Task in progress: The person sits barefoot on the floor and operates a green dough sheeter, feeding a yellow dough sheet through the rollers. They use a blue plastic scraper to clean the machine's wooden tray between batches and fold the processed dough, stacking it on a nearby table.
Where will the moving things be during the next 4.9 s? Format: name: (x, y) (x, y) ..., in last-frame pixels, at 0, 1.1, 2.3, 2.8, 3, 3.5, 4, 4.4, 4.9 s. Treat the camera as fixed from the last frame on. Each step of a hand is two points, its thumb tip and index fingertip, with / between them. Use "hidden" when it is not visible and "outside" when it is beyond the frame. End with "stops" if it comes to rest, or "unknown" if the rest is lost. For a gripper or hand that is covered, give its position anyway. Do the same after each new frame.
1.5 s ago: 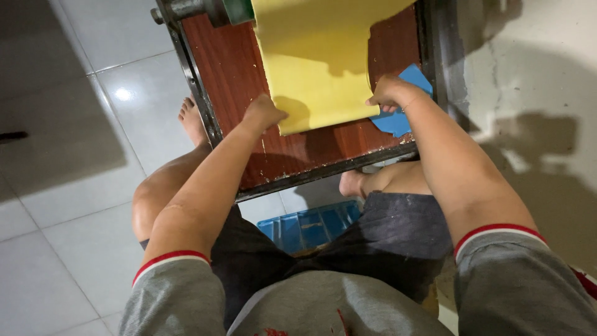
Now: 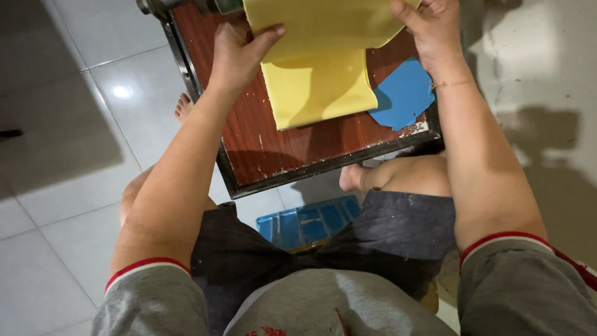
left hand: (283, 30)/(283, 23) (292, 115)/(278, 114) (286, 89)/(248, 67) (283, 29)/(281, 22) (285, 40)/(282, 31) (285, 51)/(278, 41) (293, 99)/(283, 84) (287, 110)/(277, 115) (271, 101)/(267, 90)
right hand: (389, 2)/outside (368, 96)/(372, 87) (370, 74)/(385, 64) unknown

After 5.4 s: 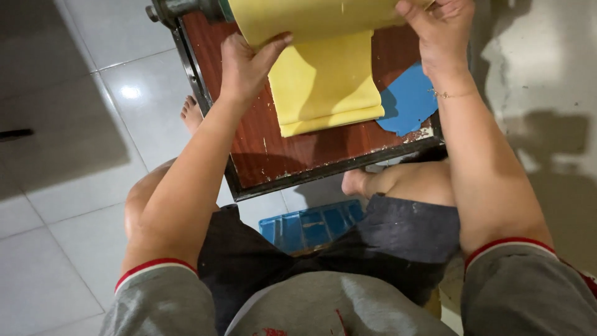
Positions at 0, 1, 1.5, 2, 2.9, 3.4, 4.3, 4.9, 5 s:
yellow dough sheet: (325, 58) (318, 79) (334, 139) (332, 150) (324, 185) (185, 321) outside outside outside
left hand: (292, 41)/(284, 33) (290, 89)/(266, 85) (256, 121)/(239, 120) (200, 170)/(197, 172) (299, 197)/(278, 198) outside outside outside unknown
right hand: (393, 5)/outside (339, 73)/(360, 70) (342, 52)/(355, 40) (345, 64)/(356, 58) (328, 156)/(349, 143) outside/(174, 283) outside unknown

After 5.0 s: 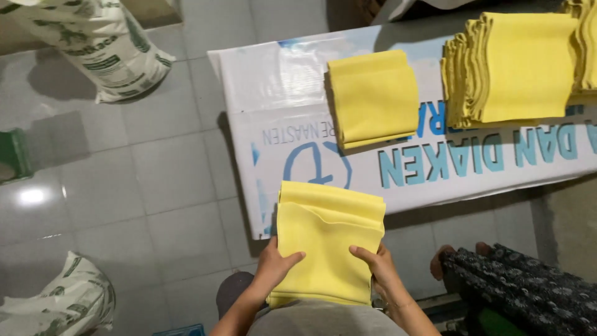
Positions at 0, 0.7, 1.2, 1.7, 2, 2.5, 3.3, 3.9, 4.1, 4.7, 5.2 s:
yellow dough sheet: (328, 245) (381, 98) (382, 100) (390, 89) (390, 89) (390, 89) hidden hidden hidden hidden hidden
left hand: (303, 253)/(290, 240) (358, 114)/(336, 115) (311, 151)/(305, 148) (236, 287)/(233, 287) (221, 304)/(217, 300) outside outside outside outside outside outside
right hand: (351, 247)/(354, 232) (405, 90)/(436, 87) (402, 91)/(444, 84) (364, 231)/(362, 203) (385, 225)/(386, 214) (280, 256)/(278, 250) (111, 301)/(106, 290) outside outside outside outside

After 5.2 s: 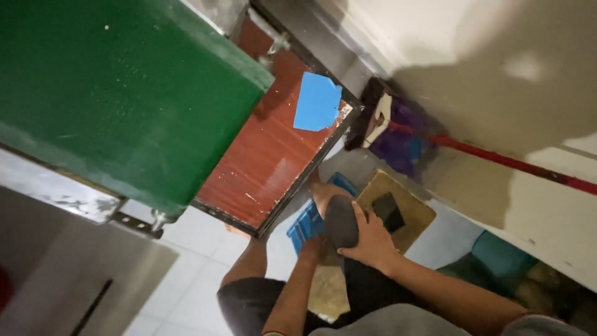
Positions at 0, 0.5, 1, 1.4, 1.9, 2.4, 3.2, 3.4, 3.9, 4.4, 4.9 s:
blue plastic scraper: (317, 102) (317, 102) (317, 102) (317, 102) (312, 106) (310, 82) (244, 122) (228, 131) (226, 159) (258, 120) (274, 115)
left hand: (328, 242)/(324, 237) (325, 222)/(328, 229) (300, 205)/(295, 204) (272, 225)/(263, 219) (235, 195)/(220, 188) (232, 202)/(216, 200) (225, 207)/(213, 203) (223, 209)/(211, 207) (217, 215)/(201, 205) (219, 215)/(205, 211) (219, 219)/(203, 210)
right hand: (336, 250)/(355, 200) (322, 221)/(328, 178) (320, 214)/(325, 187) (320, 148)/(322, 138) (310, 116)/(341, 104) (313, 91)/(317, 87) (236, 73)/(237, 70) (246, 136)/(234, 133) (231, 171)/(233, 164) (282, 133)/(283, 133) (295, 131)/(294, 125)

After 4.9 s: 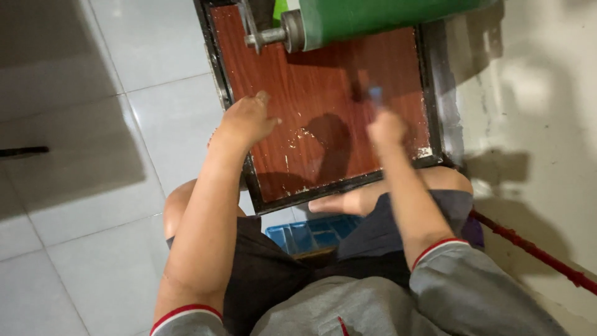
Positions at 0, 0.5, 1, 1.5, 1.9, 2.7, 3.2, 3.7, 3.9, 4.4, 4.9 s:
blue plastic scraper: (375, 95) (308, 134) (301, 134) (295, 135) (383, 96) (288, 124) (316, 149) (353, 145) (335, 150) (325, 157) (349, 150)
left hand: (274, 124)/(263, 108) (275, 126)/(262, 113) (273, 134)/(260, 117) (272, 127)/(260, 112) (269, 130)/(256, 116) (268, 128)/(252, 115) (253, 141)/(240, 129) (290, 182)/(260, 155) (306, 181)/(280, 149) (325, 180)/(310, 148) (287, 156)/(278, 148)
right hand: (378, 125)/(378, 122) (309, 153)/(308, 143) (331, 55)/(330, 60) (303, 141)/(289, 137) (383, 124)/(386, 123) (293, 138)/(283, 130) (321, 157)/(310, 152) (355, 152)/(359, 142) (339, 158)/(345, 150) (323, 168)/(325, 159) (349, 160)/(350, 149)

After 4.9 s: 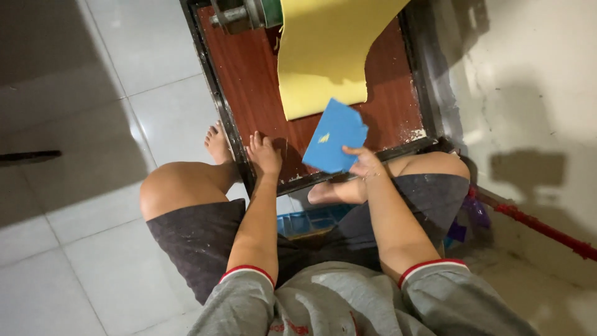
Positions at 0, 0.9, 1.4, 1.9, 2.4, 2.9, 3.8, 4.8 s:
yellow dough sheet: (326, 54) (326, 54) (332, 56) (318, 59) (310, 64) (310, 66) (314, 60) (314, 70)
blue plastic scraper: (335, 137) (379, 127) (368, 121) stops
left hand: (279, 149)/(270, 142) (266, 90)/(258, 85) (279, 99)/(274, 89) (290, 120)/(277, 122) (288, 130)/(277, 121) (286, 127)/(283, 132) (280, 120)/(271, 122) (280, 85)/(276, 86)
right hand: (337, 147)/(339, 138) (376, 137)/(397, 141) (366, 78)/(397, 60) (347, 104)/(357, 106) (348, 102)/(360, 91) (351, 106)/(357, 109) (353, 93)/(371, 85) (360, 55)/(358, 50)

